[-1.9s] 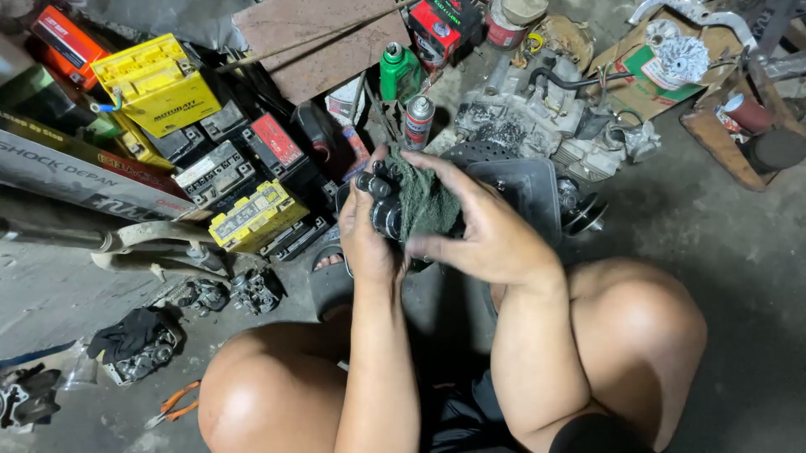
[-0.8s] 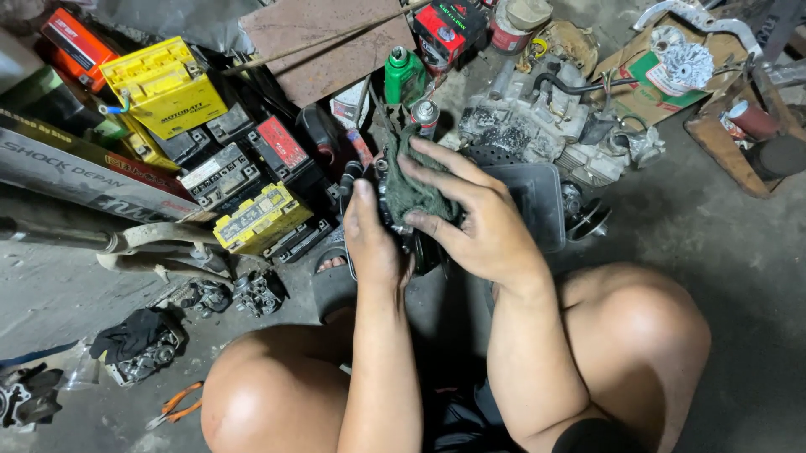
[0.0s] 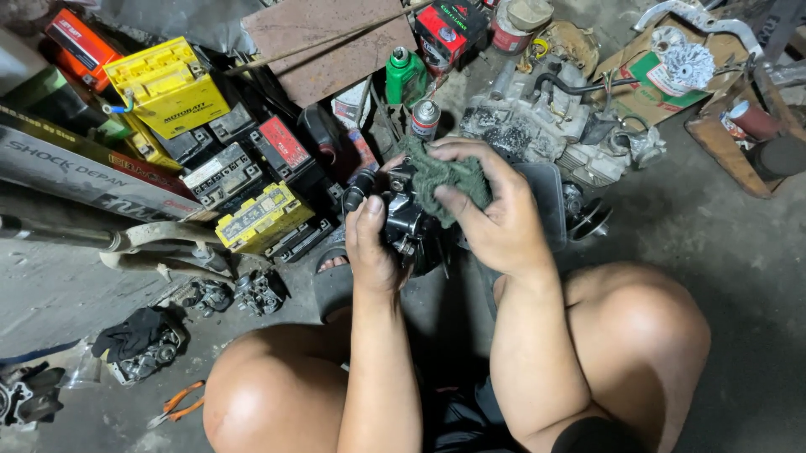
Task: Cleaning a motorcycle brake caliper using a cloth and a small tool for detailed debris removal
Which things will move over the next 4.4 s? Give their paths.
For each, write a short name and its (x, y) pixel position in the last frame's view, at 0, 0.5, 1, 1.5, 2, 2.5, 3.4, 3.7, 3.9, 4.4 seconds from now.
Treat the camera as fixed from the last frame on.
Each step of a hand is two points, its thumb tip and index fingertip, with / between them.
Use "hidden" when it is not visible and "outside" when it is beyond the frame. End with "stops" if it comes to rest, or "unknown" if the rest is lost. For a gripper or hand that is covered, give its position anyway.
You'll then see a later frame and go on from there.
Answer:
black motorcycle brake caliper: (398, 211) (416, 219) (423, 220) (425, 217) (400, 219) (406, 195) (401, 215) (415, 211) (409, 207) (399, 214)
dark green cloth: (448, 180) (466, 182) (466, 180) (473, 187) (452, 195) (455, 181) (446, 192) (465, 172) (460, 171) (443, 206)
left hand: (377, 198)/(394, 159) (438, 234)/(429, 169) (432, 224)/(427, 162) (443, 231)/(438, 166) (379, 220)/(398, 148) (387, 185)/(394, 179) (374, 197)/(378, 163) (384, 200)/(404, 176) (378, 194)/(389, 165) (378, 206)/(378, 167)
right hand: (435, 188)/(434, 157) (443, 194)/(445, 163) (464, 180)/(457, 159) (452, 189)/(452, 166) (413, 251)/(425, 169) (416, 220)/(442, 152) (416, 218)/(418, 170) (442, 176)/(450, 164) (467, 188)/(438, 147) (415, 222)/(418, 182)

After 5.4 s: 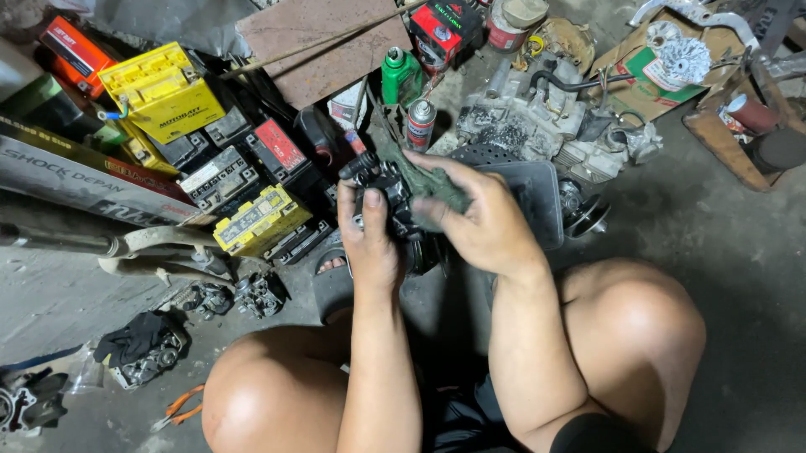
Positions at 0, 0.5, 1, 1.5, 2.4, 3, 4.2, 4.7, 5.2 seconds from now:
black motorcycle brake caliper: (388, 196) (386, 195) (397, 206) (367, 211) (390, 210) (390, 208) (379, 209) stops
dark green cloth: (432, 189) (426, 190) (438, 184) (417, 204) (443, 176) (445, 177) (425, 200) (430, 187) (418, 201)
left hand: (376, 184)/(361, 162) (382, 184)/(361, 165) (368, 203)/(377, 165) (318, 207)/(357, 170) (348, 195)/(368, 157) (354, 197)/(356, 160) (330, 192)/(354, 152) (326, 193)/(347, 156) (330, 191)/(345, 156)
right hand: (410, 209)/(407, 162) (425, 219)/(412, 161) (431, 206)/(423, 160) (400, 250)/(397, 192) (431, 188)/(436, 152) (435, 187)/(439, 153) (419, 232)/(406, 168) (430, 185)/(419, 149) (411, 234)/(398, 190)

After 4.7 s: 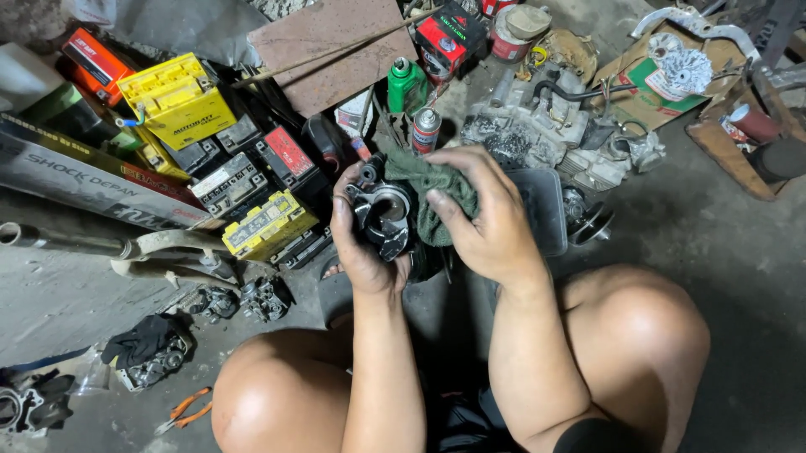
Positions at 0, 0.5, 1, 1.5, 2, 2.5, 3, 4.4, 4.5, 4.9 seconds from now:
black motorcycle brake caliper: (384, 213) (379, 216) (387, 214) (404, 211) (408, 210) (414, 209) (407, 204) (407, 214) (401, 212) (391, 210)
dark green cloth: (435, 193) (423, 206) (443, 193) (458, 204) (456, 207) (465, 216) (438, 230) (466, 207) (466, 208) (457, 209)
left hand: (335, 198)/(355, 164) (339, 197)/(353, 163) (339, 202)/(356, 167) (363, 189)/(372, 163) (369, 188)/(377, 162) (373, 189)/(382, 163) (386, 192)/(374, 164) (326, 189)/(394, 164) (320, 192)/(395, 162) (319, 194)/(373, 174)
right hand: (434, 191)/(424, 156) (416, 238)/(403, 195) (457, 190)/(460, 170) (461, 193)/(451, 176) (446, 211)/(446, 175) (466, 189)/(460, 179) (427, 224)/(414, 213) (486, 175)/(468, 157) (482, 176)/(466, 159) (467, 182)/(448, 168)

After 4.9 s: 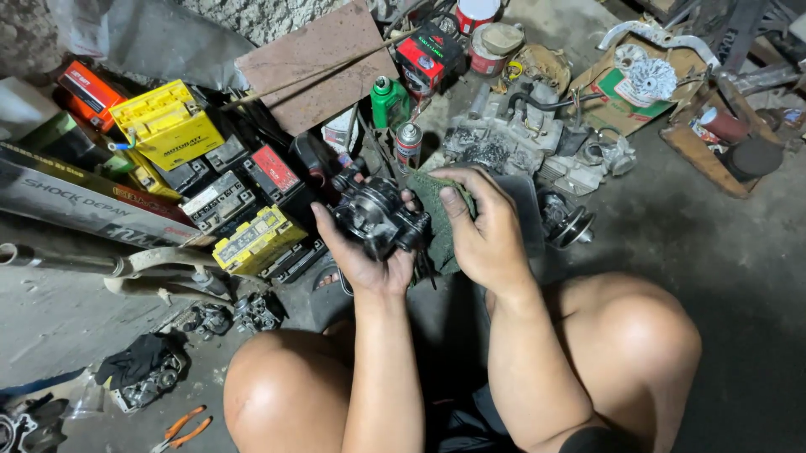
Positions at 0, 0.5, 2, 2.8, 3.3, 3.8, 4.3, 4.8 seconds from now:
black motorcycle brake caliper: (378, 216) (370, 213) (390, 233) (349, 235) (360, 210) (366, 218) stops
dark green cloth: (438, 211) (408, 221) (431, 219) (428, 236) (421, 218) (425, 221) (410, 231) (396, 213)
left hand: (309, 204)/(360, 183) (312, 210)/(343, 191) (341, 217)/(372, 189) (275, 239)/(322, 206) (290, 205)/(331, 189) (304, 212)/(346, 169) (306, 236)/(343, 173) (308, 232)/(359, 168)
right hand: (445, 185)/(428, 173) (407, 228)/(387, 221) (403, 208)/(412, 190) (408, 223)/(404, 210) (408, 217)/(410, 198) (420, 195)/(422, 189) (393, 231)/(396, 218) (392, 237)/(388, 222)

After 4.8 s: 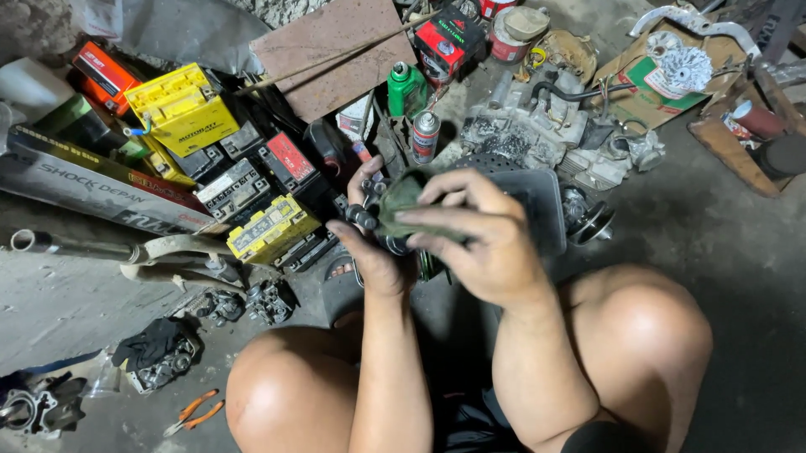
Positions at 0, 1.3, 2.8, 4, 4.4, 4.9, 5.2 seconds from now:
black motorcycle brake caliper: (378, 214) (397, 238) (376, 221) (375, 208) (394, 189) (373, 200) (367, 196)
dark green cloth: (413, 208) (451, 247) (436, 249) (437, 230) (455, 221) (448, 220) (423, 212)
left hand: (322, 224)/(375, 159) (331, 211)/(385, 170) (306, 208)/(355, 183) (313, 204)/(347, 179) (321, 193)/(352, 163) (314, 206)/(331, 195) (314, 209)/(330, 201)
right hand: (408, 232)/(404, 217) (435, 207)/(426, 208) (418, 224)/(405, 223) (421, 230)/(419, 207) (441, 202)/(443, 180) (439, 188)/(434, 176) (402, 225)/(397, 191)

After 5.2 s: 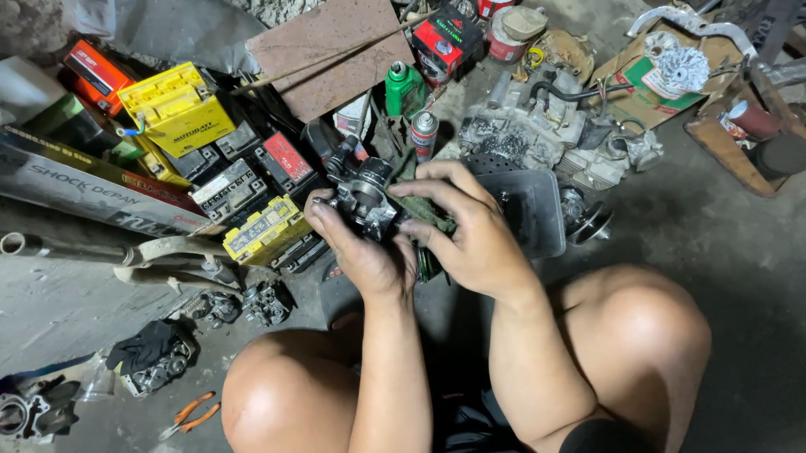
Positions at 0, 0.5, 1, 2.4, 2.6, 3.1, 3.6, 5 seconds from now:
black motorcycle brake caliper: (365, 195) (373, 200) (376, 203) (419, 196) (421, 195) (446, 203) (420, 198) (367, 210)
dark green cloth: (422, 211) (433, 212) (422, 218) (462, 225) (489, 225) (480, 217) (460, 213) (408, 233)
left hand: (312, 208)/(327, 200) (320, 206)/(325, 195) (355, 209)/(341, 158) (372, 191)/(396, 169) (372, 193)/(394, 168) (413, 185)/(433, 167) (363, 195)/(401, 174) (297, 215)/(326, 189)
right hand: (400, 224)/(395, 190) (422, 205)/(419, 180) (414, 216)/(403, 192) (451, 232)/(446, 200) (479, 213)/(477, 182) (469, 200)/(465, 191) (444, 207)/(434, 191) (405, 233)/(392, 225)

